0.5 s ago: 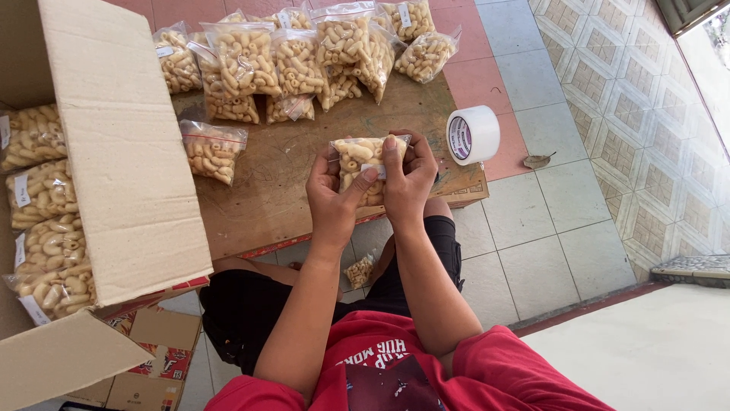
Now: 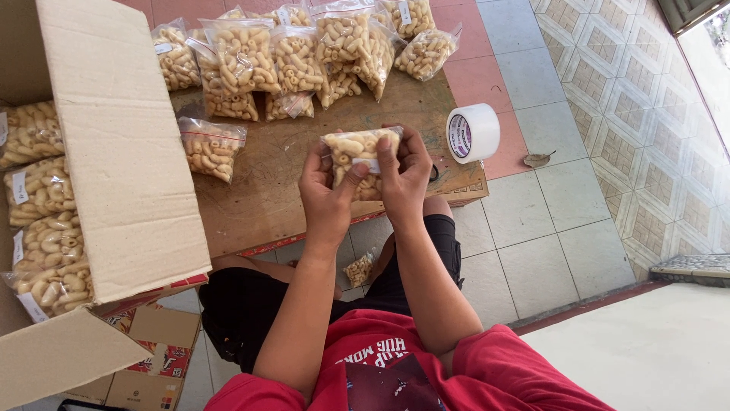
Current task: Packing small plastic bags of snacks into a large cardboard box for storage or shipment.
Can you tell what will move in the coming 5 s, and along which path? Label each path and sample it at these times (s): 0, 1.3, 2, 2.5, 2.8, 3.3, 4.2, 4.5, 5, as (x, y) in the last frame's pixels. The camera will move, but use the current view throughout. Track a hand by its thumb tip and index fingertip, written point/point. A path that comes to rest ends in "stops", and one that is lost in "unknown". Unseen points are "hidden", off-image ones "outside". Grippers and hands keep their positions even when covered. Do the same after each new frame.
labelled clear bag of macaroni snacks: (362, 161) (356, 155) (348, 167) (342, 166) (345, 167) (327, 165) outside outside outside
left hand: (370, 165)/(344, 137) (374, 181)/(332, 130) (362, 188)/(326, 136) (355, 189)/(318, 138) (349, 184)/(324, 140) (327, 168)/(301, 138) outside outside outside
right hand: (383, 138)/(383, 127) (372, 149)/(378, 128) (362, 164)/(366, 120) (351, 169)/(356, 136) (355, 166)/(361, 139) (332, 178)/(347, 132) (8, 274)/(6, 171) unknown

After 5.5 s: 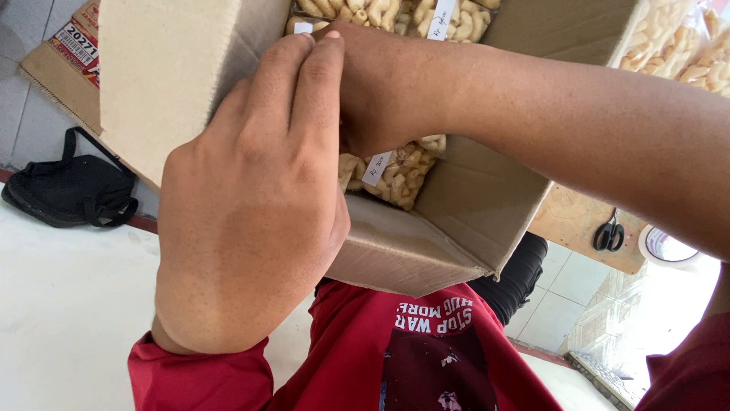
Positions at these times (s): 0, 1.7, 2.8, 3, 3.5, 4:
labelled clear bag of macaroni snacks: (310, 27) (352, 150) stops
clear zip bag of macaroni snacks: outside outside (709, 127) (714, 117) (695, 143) outside
left hand: (306, 153)/(328, 41) outside (649, 154)/(646, 143) (688, 174)/(689, 138) (683, 178)/(682, 142) outside/(713, 192)
right hand: (328, 117)/(349, 124) outside (674, 146)/(723, 139) (651, 142)/outside (660, 168)/(687, 166) (717, 250)/outside

